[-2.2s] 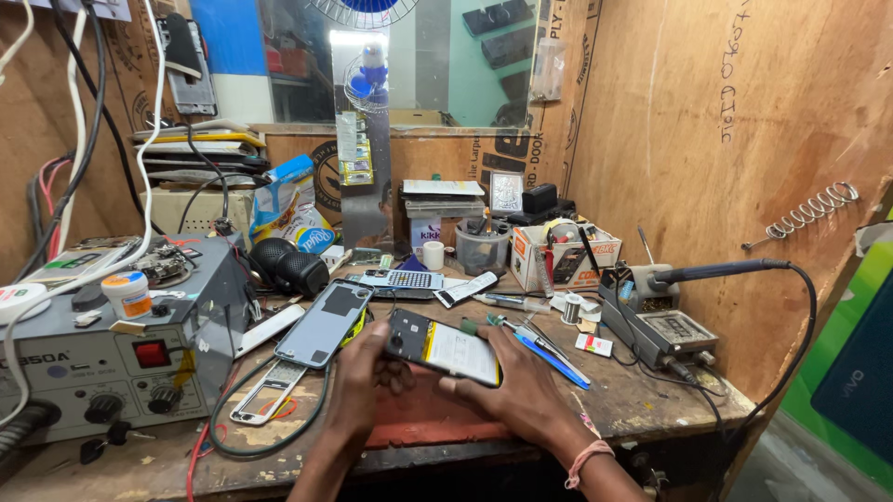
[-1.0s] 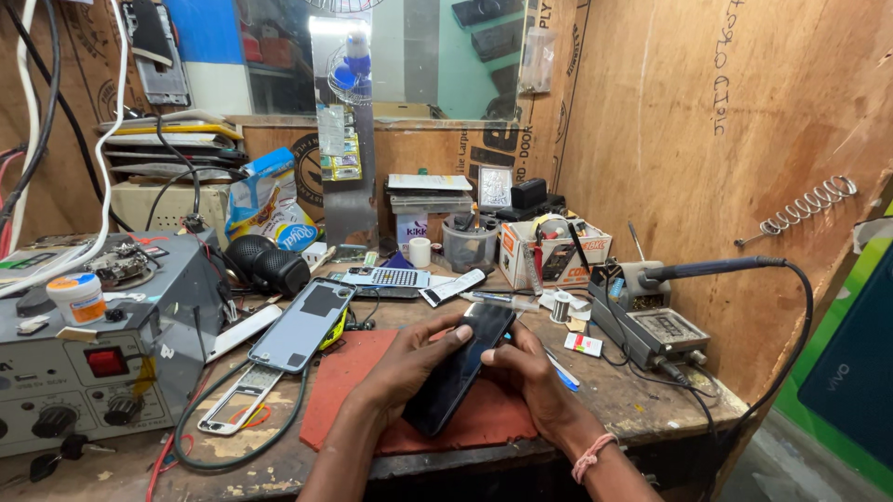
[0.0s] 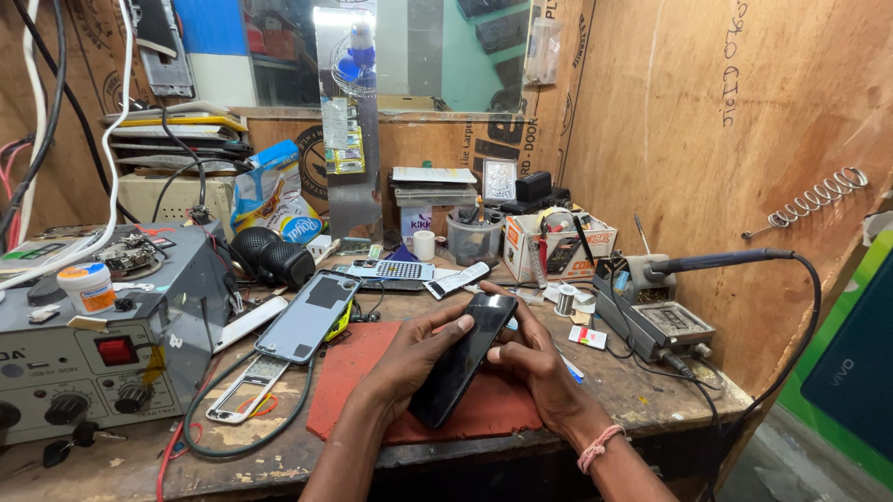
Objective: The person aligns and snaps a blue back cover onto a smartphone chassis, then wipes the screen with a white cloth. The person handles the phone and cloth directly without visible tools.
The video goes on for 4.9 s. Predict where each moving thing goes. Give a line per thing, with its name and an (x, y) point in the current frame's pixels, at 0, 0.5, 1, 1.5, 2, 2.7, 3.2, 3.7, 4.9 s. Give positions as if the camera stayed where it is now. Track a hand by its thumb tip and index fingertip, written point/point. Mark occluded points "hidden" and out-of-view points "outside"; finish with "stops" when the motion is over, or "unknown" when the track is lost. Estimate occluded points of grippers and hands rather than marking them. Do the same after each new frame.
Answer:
black smartphone chassis: (463, 358) (461, 357) (460, 354) (458, 354) (461, 354) (461, 353) (460, 353) (460, 353) (468, 319)
left hand: (470, 319)/(478, 307) (469, 320)/(476, 305) (467, 319)/(477, 305) (465, 318)/(476, 303) (469, 318)/(482, 306) (468, 317)/(480, 305) (467, 317)/(477, 304) (467, 318)/(477, 307) (443, 310)/(439, 293)
right hand: (497, 355)/(481, 288) (498, 345)/(480, 288) (494, 337)/(482, 289) (492, 334)/(483, 290) (495, 335)/(483, 291) (492, 337)/(481, 291) (492, 338)/(483, 290) (492, 339)/(481, 291) (493, 327)/(478, 323)

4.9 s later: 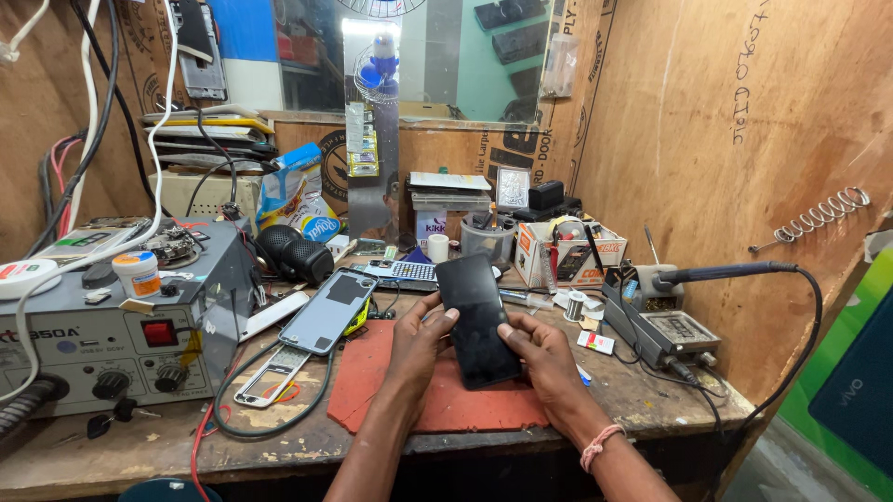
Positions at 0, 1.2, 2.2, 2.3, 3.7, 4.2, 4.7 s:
black smartphone chassis: (479, 321) (438, 341) (449, 367) (449, 366) (462, 370) stops
blue phone back cover: (329, 311) (329, 311) (329, 305) (329, 304) (486, 296) (509, 300) (485, 317)
left hand: (455, 312)/(451, 295) (375, 316)/(385, 314) (341, 337)/(329, 323) (342, 334)/(332, 321) (451, 317)/(446, 311) (440, 337)/(422, 345) (410, 318)/(406, 322)
right hand: (503, 329)/(488, 325) (473, 351)/(473, 332) (483, 385)/(468, 364) (483, 382)/(468, 361) (472, 346)/(507, 289) (498, 342)/(528, 300) (505, 365)/(497, 312)

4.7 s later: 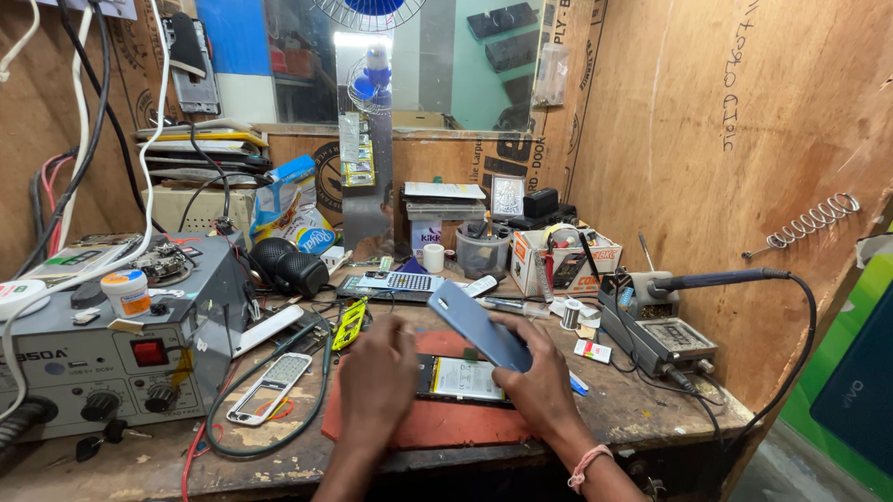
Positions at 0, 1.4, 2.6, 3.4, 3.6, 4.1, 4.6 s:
black smartphone chassis: (458, 379) (458, 379) (449, 392) (444, 397) (439, 399) (449, 401) (447, 398)
blue phone back cover: (481, 328) (463, 345) (449, 369) (448, 376) stops
left hand: (406, 330)/(402, 333) (402, 344)/(397, 326) (380, 356)/(401, 342) (379, 357)/(402, 342) (391, 357)/(411, 340) (410, 363)/(419, 344) (400, 357)/(417, 361)
right hand: (503, 376)/(493, 322) (493, 356)/(488, 343) (477, 394)/(480, 371) (445, 402)/(457, 375) (444, 405)/(449, 371) (467, 409)/(450, 376) (457, 409)/(451, 375)

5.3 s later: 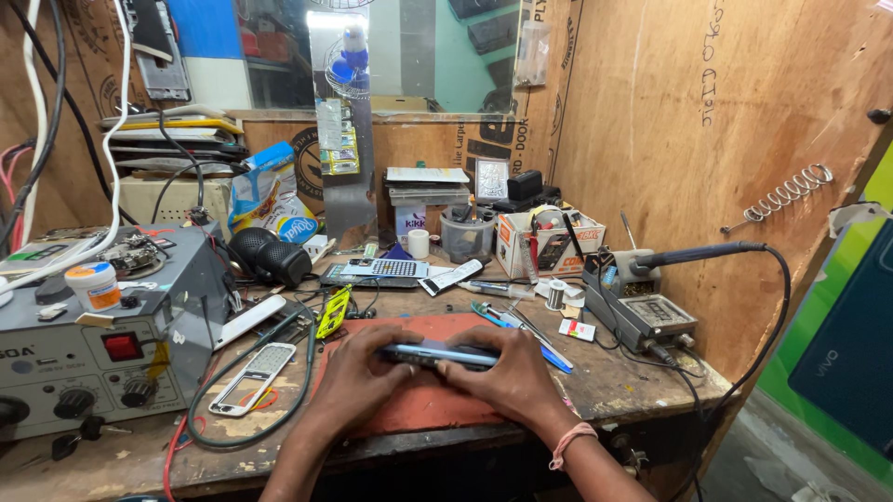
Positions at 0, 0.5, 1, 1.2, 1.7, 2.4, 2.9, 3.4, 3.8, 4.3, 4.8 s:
black smartphone chassis: (435, 363) (440, 345) (440, 337) (440, 338) (440, 338) (418, 342) (417, 334) (425, 331) (422, 328) (426, 335) (425, 336)
blue phone back cover: (440, 354) (440, 337) (440, 324) (440, 324) (440, 324) (420, 327) (415, 320) (424, 318) (422, 314) (424, 322) (424, 325)
left hand: (411, 369)/(414, 336) (406, 353)/(395, 319) (392, 335)/(392, 317) (390, 334)/(389, 319) (406, 340)/(407, 314) (405, 340)/(404, 319) (406, 335)/(401, 313) (359, 289)/(358, 316) (397, 322)/(397, 301) (418, 331)/(418, 315) (417, 334)/(417, 317)
right hand: (446, 368)/(454, 351) (448, 354)/(452, 331) (461, 340)/(465, 316) (461, 338)/(465, 316) (460, 336)/(465, 315) (425, 339)/(434, 318) (423, 336)/(423, 314) (432, 331)/(434, 312) (436, 327)/(437, 312) (433, 331)/(433, 316) (434, 333)/(433, 320)

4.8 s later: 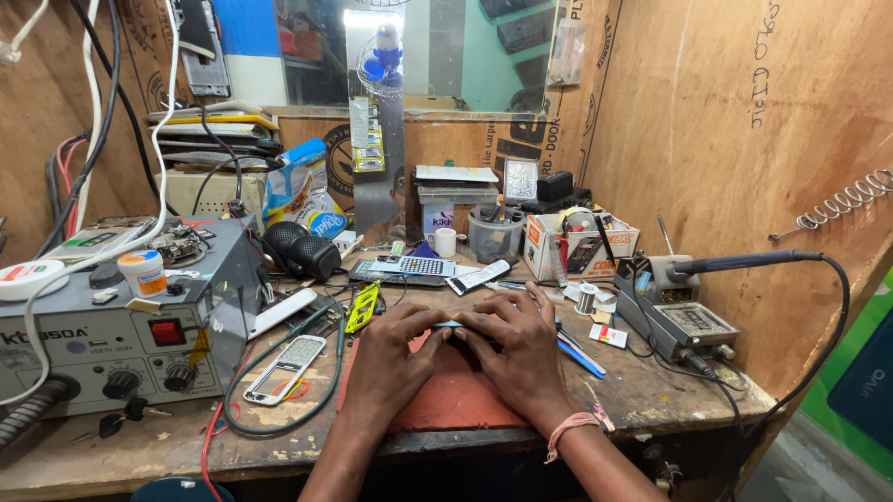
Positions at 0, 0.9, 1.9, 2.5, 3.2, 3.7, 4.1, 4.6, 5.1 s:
right hand: (460, 332)/(460, 319) (460, 340)/(464, 318) (473, 335)/(477, 315) (467, 334)/(469, 317) (476, 328)/(479, 314) stops

